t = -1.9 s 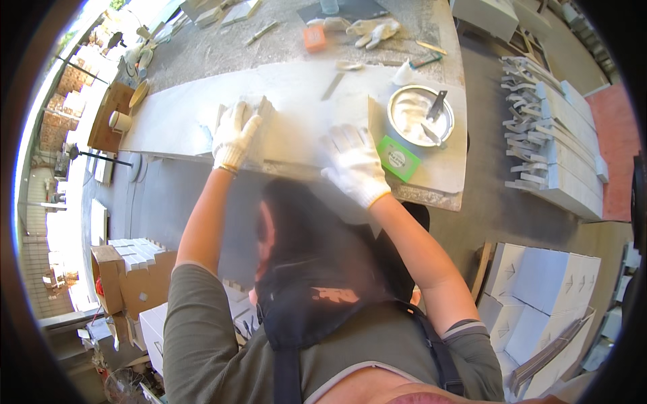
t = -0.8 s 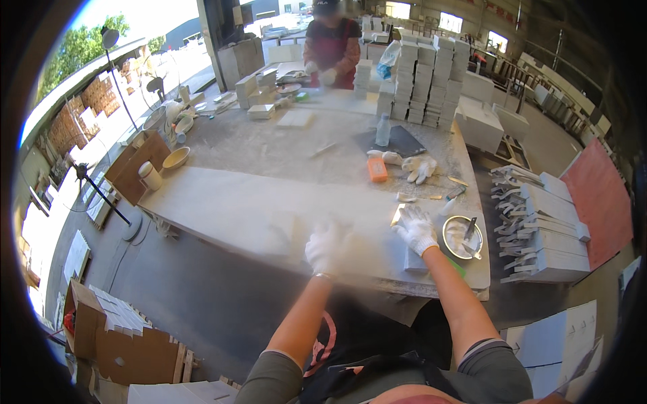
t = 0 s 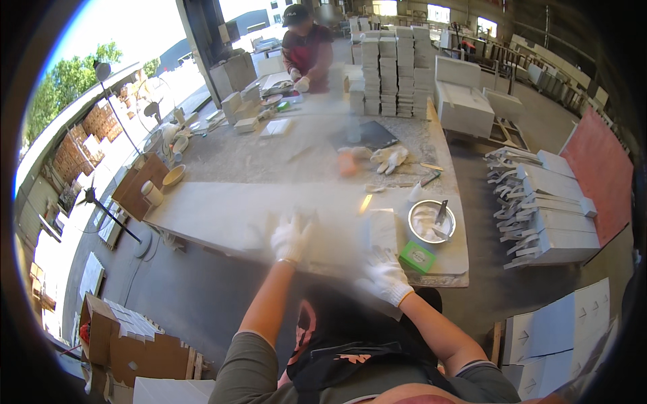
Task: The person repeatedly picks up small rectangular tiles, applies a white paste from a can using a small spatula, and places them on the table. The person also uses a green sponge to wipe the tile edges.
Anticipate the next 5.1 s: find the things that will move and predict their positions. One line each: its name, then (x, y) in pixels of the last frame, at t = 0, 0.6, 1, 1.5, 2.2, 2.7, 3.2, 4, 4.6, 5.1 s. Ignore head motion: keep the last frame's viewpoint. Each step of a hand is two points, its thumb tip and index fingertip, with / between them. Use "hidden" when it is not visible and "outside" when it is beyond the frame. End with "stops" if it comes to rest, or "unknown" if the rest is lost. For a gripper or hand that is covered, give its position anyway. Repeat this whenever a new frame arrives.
left hand: (312, 226)/(298, 213) (364, 268)/(357, 252) (367, 281)/(372, 282) (334, 234)/(344, 242) (353, 238)/(357, 238) (350, 230)/(352, 222) (354, 236)/(356, 237) (350, 215)/(355, 219) (352, 223)/(355, 225) (325, 204)/(330, 213)
right hand: (359, 282)/(359, 260) (396, 272)/(393, 267) (366, 278)/(363, 263) (345, 272)/(348, 267) (355, 248)/(345, 244) (424, 205)/(418, 190) (367, 235)/(361, 225) (370, 223)/(355, 222) (359, 235)/(344, 232) (357, 249)/(343, 232)

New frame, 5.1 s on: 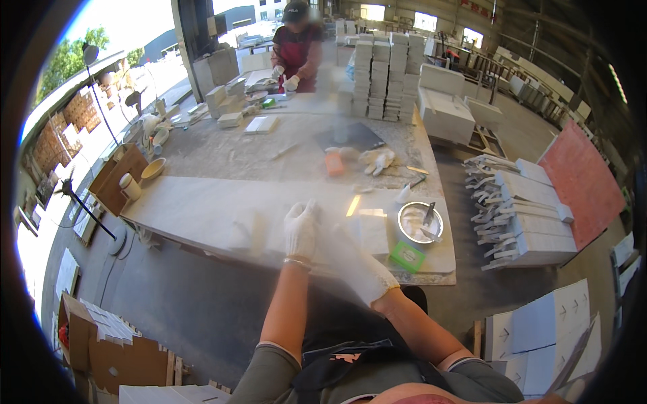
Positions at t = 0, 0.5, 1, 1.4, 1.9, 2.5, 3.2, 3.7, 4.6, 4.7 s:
white knit work glove: hidden hidden (313, 215) (310, 226) (306, 226) (303, 234) (306, 229) stops
left hand: (321, 202)/(325, 211) (357, 239)/(354, 237) (296, 188)/(295, 194) (298, 200)/(299, 205) stops
right hand: (352, 248)/(338, 231) (364, 255)/(348, 247) (548, 370)/(560, 353) (512, 325)/(595, 311) (532, 362)/(580, 346) (427, 191)/(439, 120) unknown

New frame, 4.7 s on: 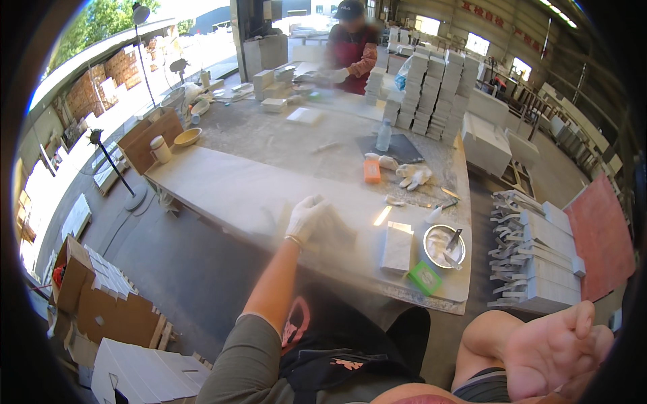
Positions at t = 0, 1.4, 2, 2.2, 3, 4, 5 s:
white knit work glove: (333, 228) (332, 229) (330, 230) (332, 228) (335, 229) (384, 295) (374, 300)
left hand: (327, 201)/(326, 206) (327, 200)/(326, 205) (322, 201)/(322, 204) (322, 202)/(321, 205) (322, 199)/(321, 204) (357, 282)/(360, 274) (384, 317)/(378, 310)

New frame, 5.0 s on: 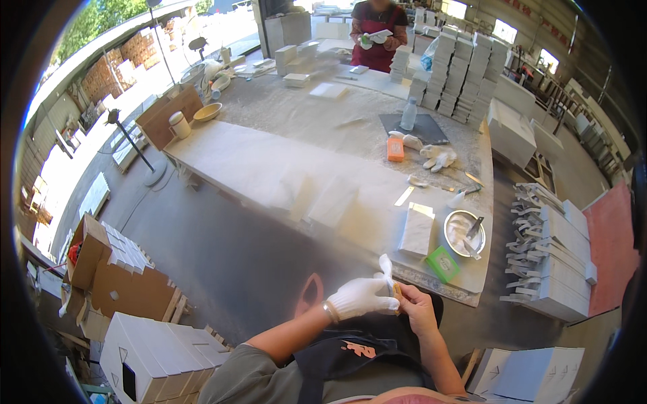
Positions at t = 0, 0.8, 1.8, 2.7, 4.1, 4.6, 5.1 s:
white knit work glove: (389, 283) (386, 296) (384, 274) (409, 254) (360, 279) hidden hidden
left hand: (397, 302)/(392, 294) (386, 305)/(380, 310) (384, 295)/(370, 297) (402, 309)/(394, 307) (405, 314)/(401, 308) (394, 298)/(385, 290) (395, 299)/(388, 295)
right hand: (394, 297)/(391, 285) (383, 300)/(383, 289) (395, 289)/(387, 276) (422, 256)/(409, 241) (368, 274)/(361, 266) (402, 233)/(372, 225) (368, 255)/(366, 253)

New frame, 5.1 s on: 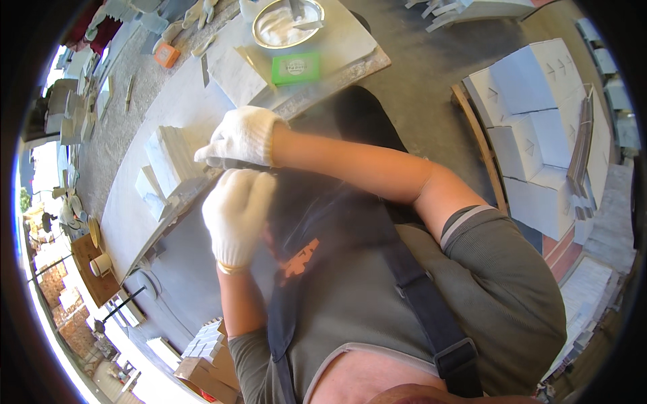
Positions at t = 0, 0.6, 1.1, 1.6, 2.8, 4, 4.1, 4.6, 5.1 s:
left hand: (268, 176)/(259, 180) (280, 170)/(268, 184) (277, 176)/(276, 173) (275, 144)/(280, 155) (250, 103)/(267, 110) (277, 107)/(276, 112) (282, 106)/(279, 114) (242, 122)/(230, 135) (267, 126)/(252, 132)
right hand: (215, 165)/(219, 160) (267, 184)/(267, 178) (266, 177)/(259, 164) (249, 201)/(232, 187) (216, 16)/(191, 25) (194, 95)/(185, 63) (197, 91)/(191, 66) (211, 110)/(196, 79) (240, 118)/(248, 103)

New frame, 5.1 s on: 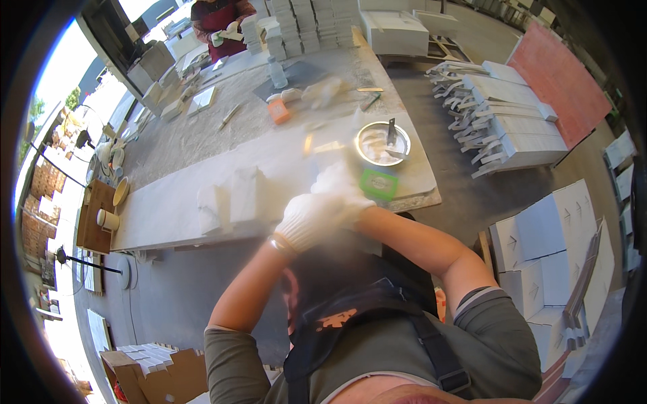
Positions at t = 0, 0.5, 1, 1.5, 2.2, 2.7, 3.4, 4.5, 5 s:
white marble tile: (332, 157) (332, 157) (332, 157) (332, 157) (332, 157) (332, 157) (332, 157) (336, 161) (325, 169)
left hand: (356, 215)/(339, 214) (356, 207)/(351, 215) (363, 223)/(355, 223) (283, 243)/(285, 259) (259, 316)/(260, 326) (258, 309)/(260, 318) (278, 301)/(273, 304) (355, 166)/(314, 142) (328, 162)/(307, 152)
right hand: (320, 199)/(331, 191) (298, 214)/(303, 206) (288, 210)/(285, 199) (361, 261)/(369, 257) (370, 242)/(374, 233) (362, 228)/(363, 222) (427, 216)/(433, 218) (416, 222)/(414, 215) (374, 213)/(372, 202)

